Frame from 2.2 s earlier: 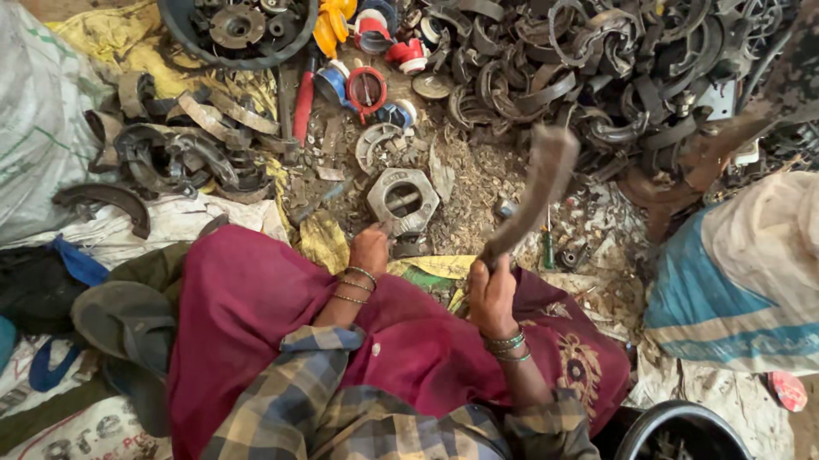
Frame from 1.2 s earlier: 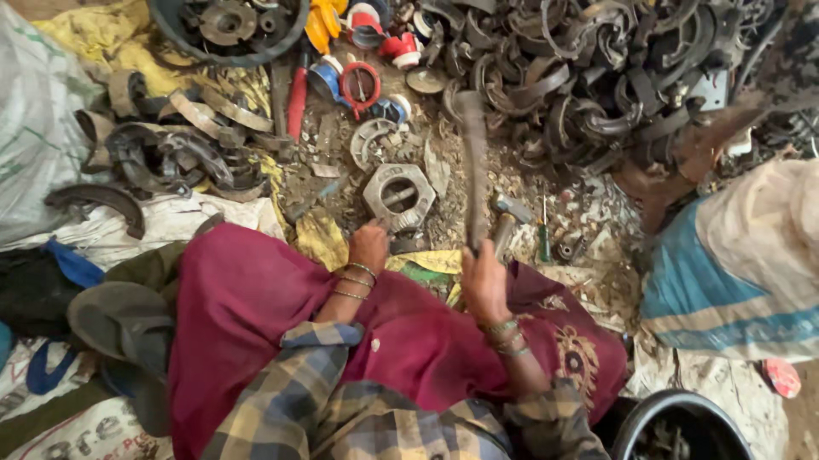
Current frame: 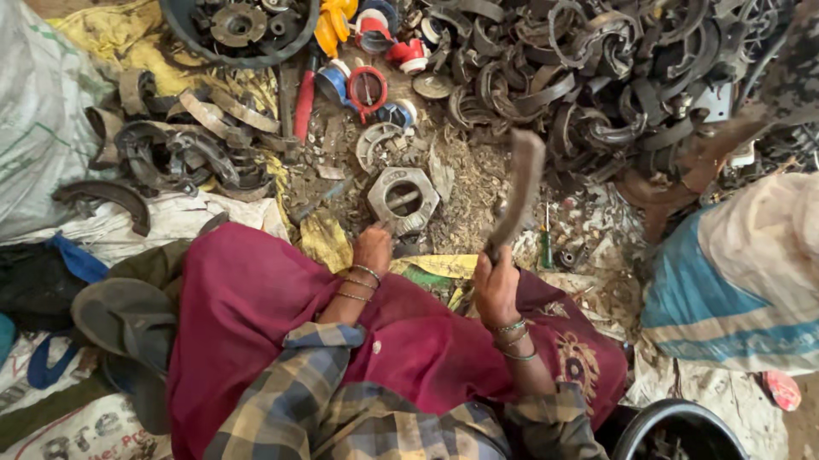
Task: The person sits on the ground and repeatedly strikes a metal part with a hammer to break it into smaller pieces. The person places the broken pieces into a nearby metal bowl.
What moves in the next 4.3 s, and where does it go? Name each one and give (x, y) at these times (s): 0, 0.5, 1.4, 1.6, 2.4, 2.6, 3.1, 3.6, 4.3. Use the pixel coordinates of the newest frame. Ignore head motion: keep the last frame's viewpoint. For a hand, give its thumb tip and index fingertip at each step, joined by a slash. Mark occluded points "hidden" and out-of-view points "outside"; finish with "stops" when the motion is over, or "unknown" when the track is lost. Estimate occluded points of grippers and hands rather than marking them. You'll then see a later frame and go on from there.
curved steel billhook blade: (518, 198) (543, 180) (447, 209) (517, 166) (424, 208) (457, 174) (468, 180) (433, 214) (454, 211)
left hand: (386, 239)/(384, 240) (384, 239)/(386, 235) (381, 235)/(383, 230) (382, 237)/(384, 233) (381, 236)/(384, 233) (382, 235)/(385, 231) (381, 236)/(386, 226) (383, 239)/(385, 232) (405, 214)/(412, 203)
right hand: (481, 258)/(483, 258) (496, 256)/(493, 259) (461, 248)/(473, 250) (486, 243)/(486, 242) (445, 260)/(455, 257) (466, 252)/(473, 246) (468, 253)/(476, 250) (442, 267)/(454, 272) (451, 267)/(458, 263)

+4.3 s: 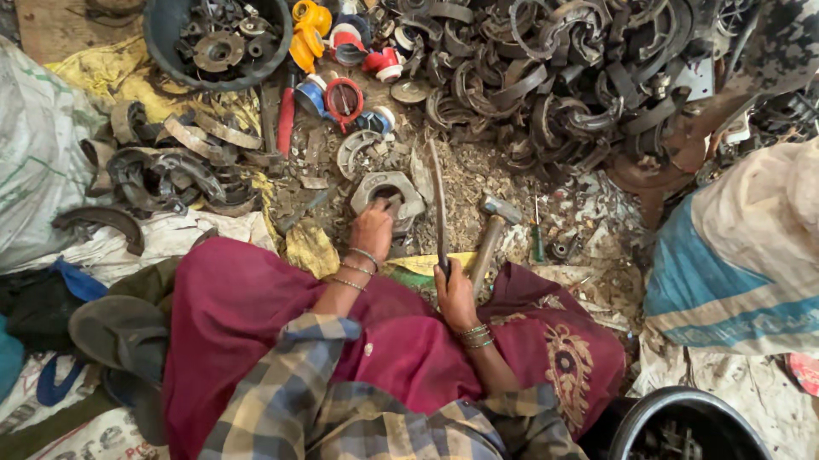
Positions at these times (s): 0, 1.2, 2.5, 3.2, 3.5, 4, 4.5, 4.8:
curved steel billhook blade: (440, 211) (431, 220) (451, 225) stops
dusty brown curved brake shoe: (389, 206) (374, 215) (178, 149) (193, 137) stops
left hand: (389, 218)/(395, 207) (371, 217)/(369, 218) (193, 158)/(165, 157) (317, 224)/(295, 201) (321, 226)/(303, 205) (330, 234)/(317, 216) (358, 181)/(339, 180) (356, 162)/(337, 169)
right hand: (437, 269)/(444, 264) (429, 273)/(439, 275) (439, 272)/(447, 267) (457, 268)/(465, 260) (487, 269)/(511, 258) (486, 262)/(495, 261) (500, 246)/(480, 259) (503, 244)/(481, 251)

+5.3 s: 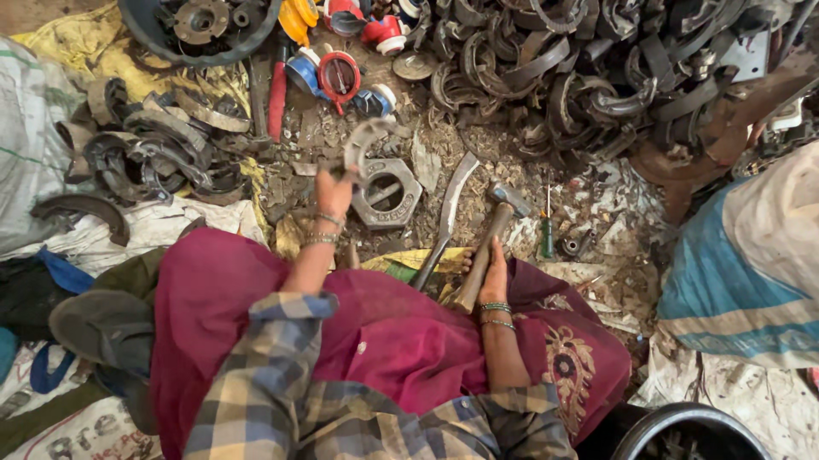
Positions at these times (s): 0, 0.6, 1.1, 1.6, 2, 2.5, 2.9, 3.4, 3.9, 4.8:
wooden-handled lump hammer: (499, 220) (500, 218) (500, 218) (491, 201) (442, 198) (570, 197) (476, 185) (439, 205) (614, 192) (492, 202)
light grey curved brake shoe: (367, 134) (392, 173) (398, 174) (399, 170) (399, 169) (403, 175) stops
left hand: (356, 167)/(347, 162) (390, 220)/(390, 202) (384, 217)/(396, 194) (386, 219)/(396, 199) (389, 218)/(394, 202) (394, 221)/(395, 206) (394, 222)/(395, 203) (393, 223)/(391, 206) (394, 220)/(398, 204) (400, 216)/(400, 200)
right hand: (497, 238)/(475, 248) (496, 235)/(478, 246) (487, 233)/(483, 236) (458, 249)/(478, 238) (428, 246)/(447, 231) (476, 228)/(501, 217) (452, 242)/(474, 228) (441, 253)/(460, 237) (503, 224)/(537, 212) (456, 241)/(475, 228)

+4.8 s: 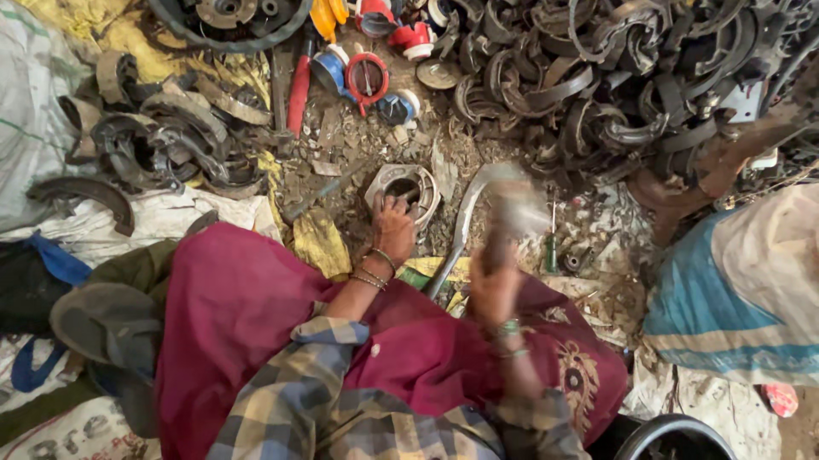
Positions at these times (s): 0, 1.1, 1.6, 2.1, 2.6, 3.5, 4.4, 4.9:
wooden-handled lump hammer: (509, 220) (521, 203) (455, 229) (671, 277) (510, 210) (604, 212) (719, 272) (494, 201)
right hand: (475, 256)/(494, 245) (491, 251)/(509, 243) (450, 277)/(467, 268) (542, 262)/(565, 256) (484, 255)/(500, 251) (527, 248)/(547, 245) (560, 252)/(581, 248) (475, 252)/(490, 246)

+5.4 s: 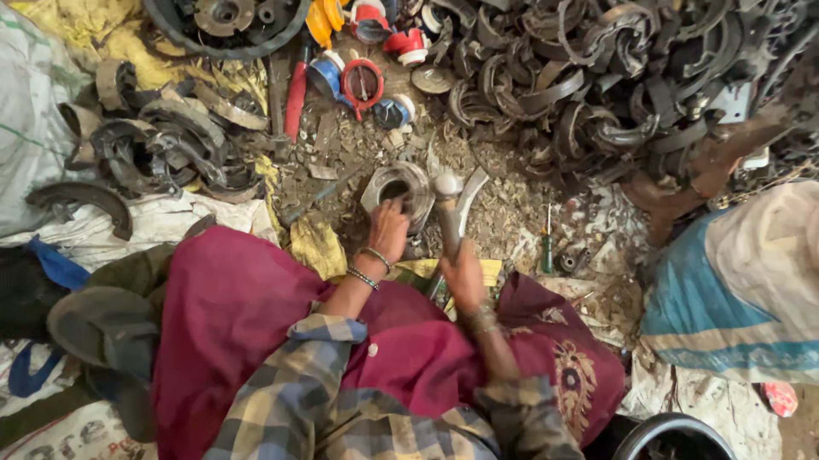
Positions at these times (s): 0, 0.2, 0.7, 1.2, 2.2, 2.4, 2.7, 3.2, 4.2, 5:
wooden-handled lump hammer: (447, 206) (488, 199) (509, 224) (667, 243) (587, 238) (469, 224) (502, 233) (517, 261) stops
light grey curved brake shoe: (415, 183) (415, 179) (417, 182) (414, 184) (419, 183) (417, 188) (420, 184) (413, 188) (408, 202) (411, 195)
left hand: (402, 220)/(405, 211) (399, 218)/(406, 203) (407, 217)/(407, 211) (405, 218)/(405, 216) (409, 218)/(410, 213) (411, 211)/(408, 206) (407, 222)/(410, 212) (403, 192)/(393, 195) (422, 237)/(402, 217) (398, 230)/(403, 215)
right hand: (451, 247)/(467, 237) (466, 254)/(481, 247) (476, 261)/(501, 253) (545, 256)/(572, 253) (491, 254)/(501, 246) (454, 267)/(470, 257) (480, 266)/(485, 267) (496, 267)/(493, 269) (497, 266)/(495, 268) (512, 264)/(498, 267)

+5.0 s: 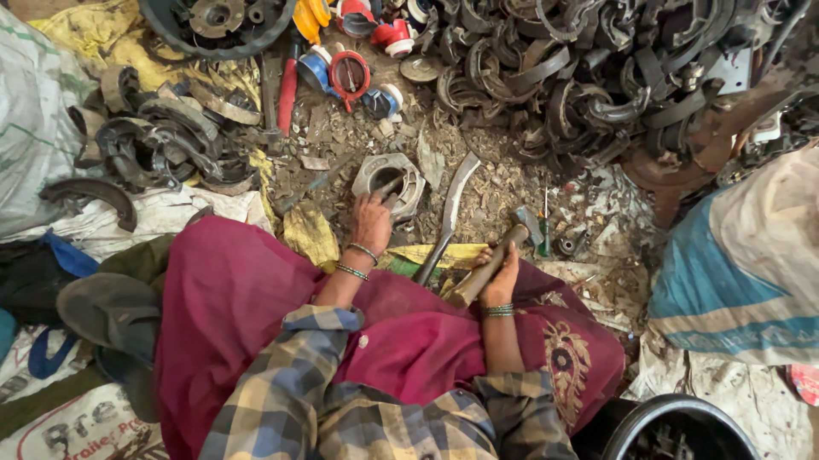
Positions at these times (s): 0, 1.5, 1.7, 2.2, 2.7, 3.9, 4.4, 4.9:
wooden-handled lump hammer: (514, 239) (546, 198) (424, 204) (579, 197) (459, 197) (605, 220) (481, 182) (430, 209)
right hand: (508, 243)/(494, 247) (470, 225)/(495, 210) (428, 249)/(446, 235) (494, 228)/(521, 216) (447, 244)/(459, 235) (500, 221)/(522, 213) (457, 232)/(473, 223) (437, 252)/(454, 236)

